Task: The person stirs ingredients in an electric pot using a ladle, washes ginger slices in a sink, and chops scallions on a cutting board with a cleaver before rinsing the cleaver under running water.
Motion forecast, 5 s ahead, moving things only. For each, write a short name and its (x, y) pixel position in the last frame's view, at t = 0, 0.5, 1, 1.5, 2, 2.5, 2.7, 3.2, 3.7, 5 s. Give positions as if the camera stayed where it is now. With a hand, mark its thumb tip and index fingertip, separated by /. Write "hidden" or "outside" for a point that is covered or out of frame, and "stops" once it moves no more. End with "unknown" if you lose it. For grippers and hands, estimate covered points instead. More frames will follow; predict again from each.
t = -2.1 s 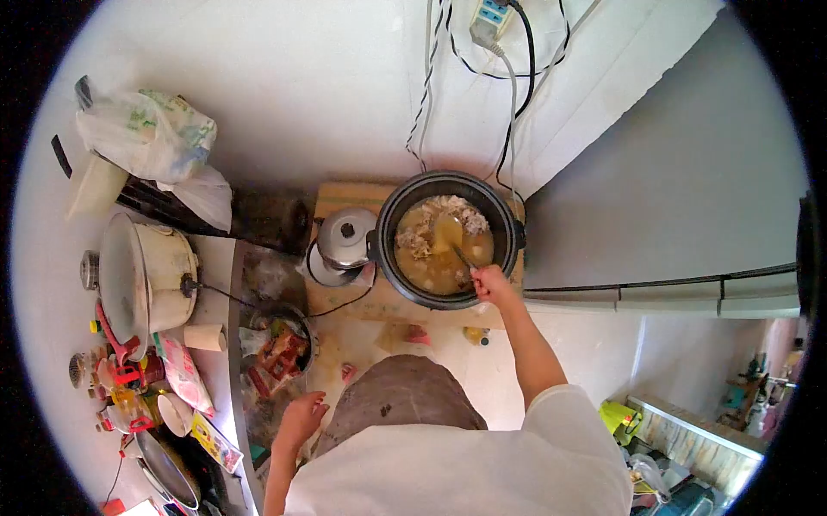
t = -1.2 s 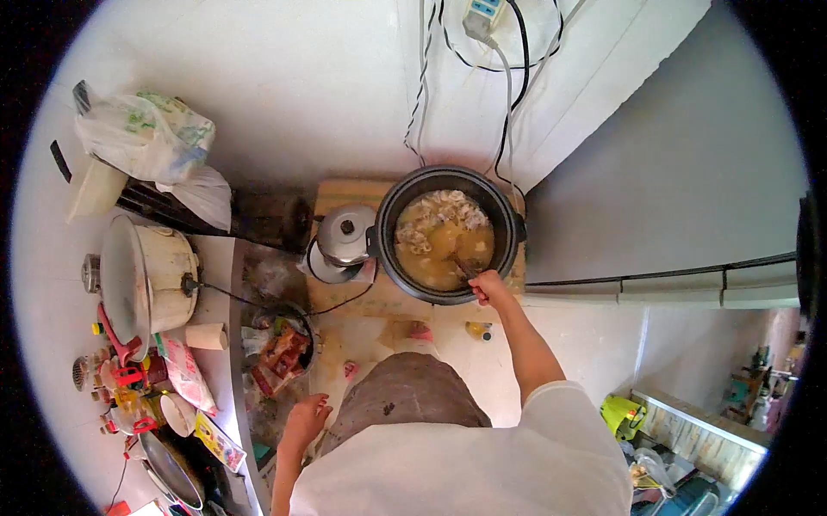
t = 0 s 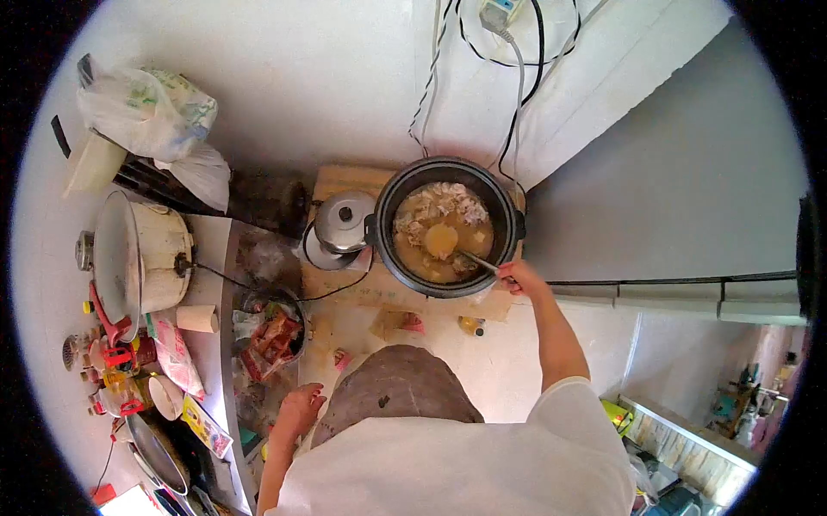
steel ladle: (465, 254) (499, 246) (459, 262) (479, 247) (462, 257) (450, 265) (448, 248) (459, 229) (455, 266) (433, 233)
left hand: (323, 400)/(320, 390) (326, 395)/(324, 384) (329, 400)/(326, 389) (333, 398)/(331, 386) (322, 396)/(319, 385) (307, 397)/(305, 388) (315, 397)/(313, 388) (319, 401)/(316, 391) (323, 403)/(320, 394) (335, 229)/(337, 219)
right hand: (499, 273)/(500, 273) (533, 248)/(530, 241) (474, 271)/(478, 279) (495, 266)/(492, 275) (474, 279)/(477, 279) (464, 281)/(468, 285) (462, 266)/(470, 273) (483, 258)/(487, 253) (477, 282)/(477, 287) (451, 281)/(451, 274)

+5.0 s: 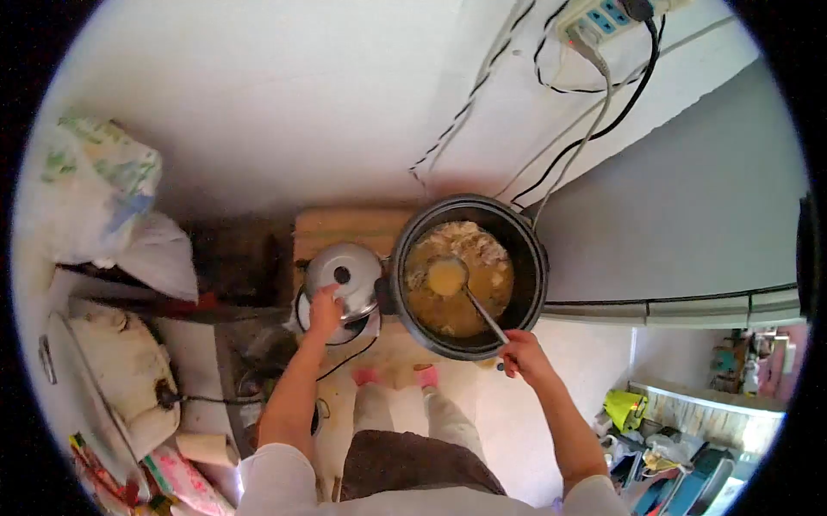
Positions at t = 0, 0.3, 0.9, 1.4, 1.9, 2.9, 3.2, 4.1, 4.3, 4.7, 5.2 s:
steel ladle: (469, 297) (499, 276) (478, 276) (518, 288) (511, 267) (474, 326) (487, 321) (469, 322) (448, 315) (472, 305) (465, 304)
steel pot lid with black knob: (342, 277) (344, 277) (330, 305) (350, 398) (345, 450) outside outside outside outside outside outside
left hand: (337, 300)/(336, 288) (350, 285)/(346, 266) (335, 311)/(328, 297) (349, 410)/(341, 393) (345, 468)/(331, 455) outside outside outside outside outside outside
right hand: (503, 349)/(497, 339) (509, 334)/(518, 311) (495, 332)/(497, 305) (515, 331)/(526, 308) (515, 305)/(518, 291) (503, 365)/(502, 346) (502, 354)/(503, 330) (505, 348)/(499, 330) (489, 334)/(472, 317) (517, 330)/(500, 308) (507, 327)/(491, 304)

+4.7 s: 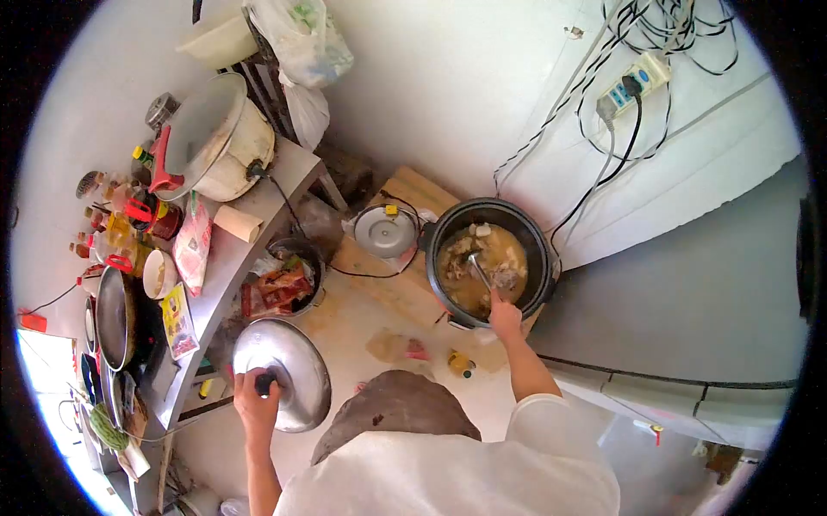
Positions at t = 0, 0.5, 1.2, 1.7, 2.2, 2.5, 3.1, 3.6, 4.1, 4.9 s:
steel ladle: (479, 271) (475, 270) (490, 281) (467, 282) (471, 294) (485, 304) (514, 293) (504, 293) (524, 262) (520, 285)
steel pot lid with black knob: (280, 375) (292, 369) (307, 350) (327, 338) (340, 308) (341, 292) (377, 274) (389, 281) (390, 279) (439, 244)
left hand: (273, 387)/(263, 374) (284, 381)/(273, 367) (296, 362)/(289, 348) (315, 349)/(311, 332) (326, 314)/(324, 298) (326, 296)/(326, 281) (365, 279)/(370, 263) (378, 284)/(383, 269) (379, 283)/(385, 268) (432, 246)/(437, 232)
right hand: (498, 311)/(496, 288) (493, 308)/(492, 283) (504, 309)/(508, 304) (473, 304)/(470, 305) (485, 314)/(490, 326) (498, 320)/(499, 326) (514, 317)/(516, 321) (507, 302)/(496, 305) (516, 277)/(509, 282) (501, 328)/(510, 323)

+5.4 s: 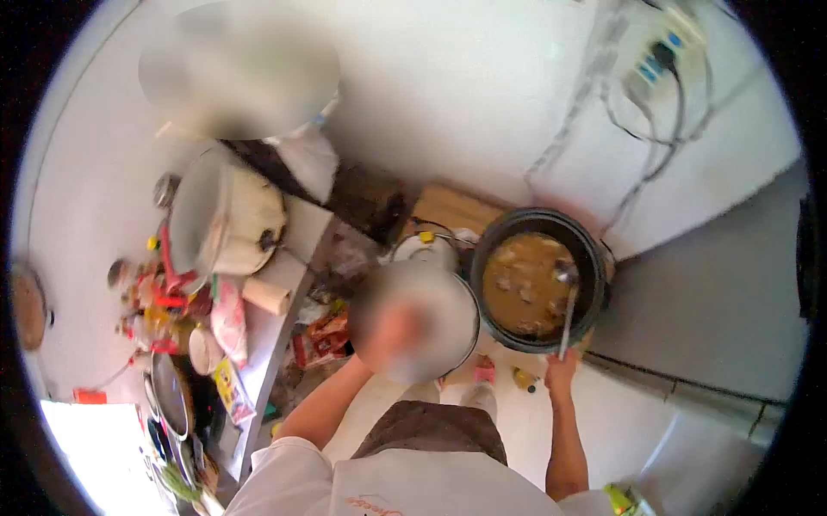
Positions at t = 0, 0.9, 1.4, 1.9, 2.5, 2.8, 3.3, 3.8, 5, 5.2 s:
steel ladle: (570, 303) (548, 306) (576, 314) (586, 327) (218, 350) (178, 377) (177, 369) (187, 352) (191, 355) (196, 357)
steel pot lid with black knob: (417, 322) (409, 277) (422, 265) stops
bunch of ginger slices: hidden hidden hidden (207, 354) (207, 354) (207, 354) (207, 354) hidden (185, 387) (213, 408)
left hand: (422, 330)/(419, 318) (416, 274)/(417, 265) (422, 267)/(420, 258) (388, 374)/(390, 362) (329, 433)/(327, 428) (248, 434)/(248, 431) (222, 416)/(224, 415) (209, 355)/(203, 345) (184, 379)/(185, 382) (205, 394)/(209, 396)
right hand: (552, 359)/(560, 353) (525, 364)/(528, 368) (543, 373)/(548, 374) (558, 364)/(555, 368) (267, 423)/(268, 424) (221, 436)/(219, 434) (217, 417)/(217, 414) (226, 410)/(228, 406) (222, 408)/(224, 402) (225, 399)/(228, 392)

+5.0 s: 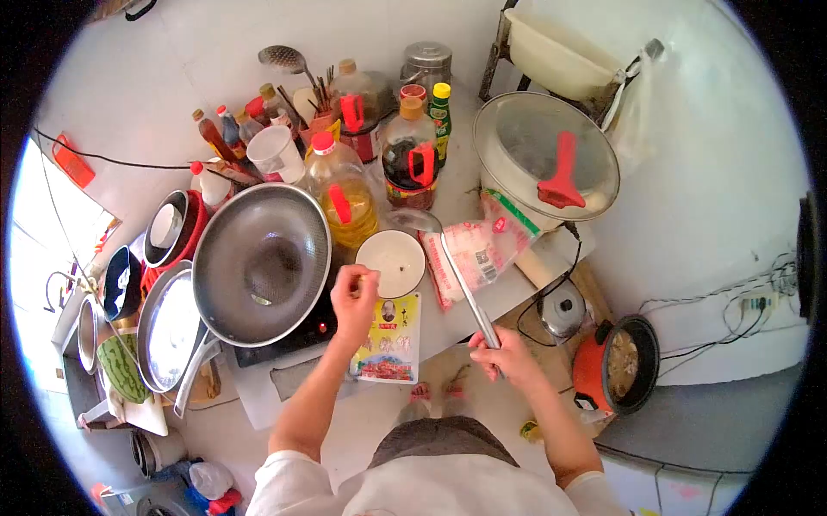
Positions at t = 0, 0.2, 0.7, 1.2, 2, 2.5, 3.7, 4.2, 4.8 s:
steel ladle: (448, 258) (439, 262) (425, 273) (392, 303) (383, 310) hidden hidden hidden hidden
bunch of ginger slices: (358, 284) (381, 336) (362, 325) (332, 374) (189, 493) (124, 443) (72, 343) (70, 333) hidden
left hand: (375, 275)/(368, 277) (382, 312)/(386, 316) (339, 300)/(362, 295) (305, 363)/(326, 351) (179, 486)/(179, 481) (115, 435)/(115, 430) (67, 336)/(69, 333) (66, 324)/(66, 326) (73, 319)/(75, 315)
right hand: (474, 355)/(474, 346) (477, 343)/(480, 335) (459, 334)/(466, 325) (373, 366)/(381, 356) (372, 333)/(390, 333) (323, 312)/(338, 302) (69, 304)/(70, 296) (66, 287)/(68, 286) (71, 318)/(71, 317)

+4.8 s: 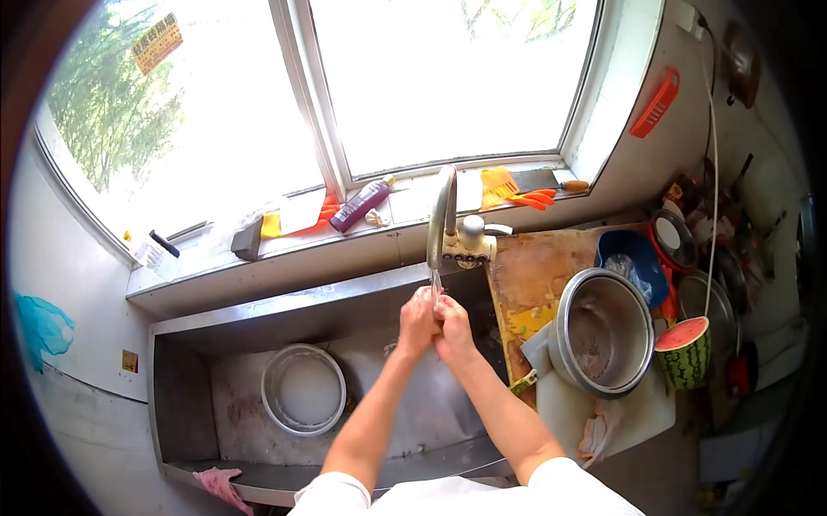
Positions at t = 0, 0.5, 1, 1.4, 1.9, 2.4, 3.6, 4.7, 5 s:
bunch of ginger slices: hidden hidden (426, 307) (434, 330) (433, 331) (432, 333) hidden (681, 435) (719, 420)
left hand: (437, 301)/(435, 292) (440, 305)/(438, 298) (422, 310)/(427, 301) (413, 312)/(427, 300) (418, 325)/(430, 315) (418, 317)/(435, 312) (392, 413)/(389, 410) (694, 417)/(689, 422) (725, 410)/(723, 418)
right hand: (439, 298)/(428, 294) (439, 304)/(431, 302) (429, 311)/(426, 300) (446, 314)/(443, 310) (422, 328)/(421, 313) (448, 306)/(443, 305) (465, 415)/(461, 408) (697, 476)/(699, 466) outside/(681, 514)

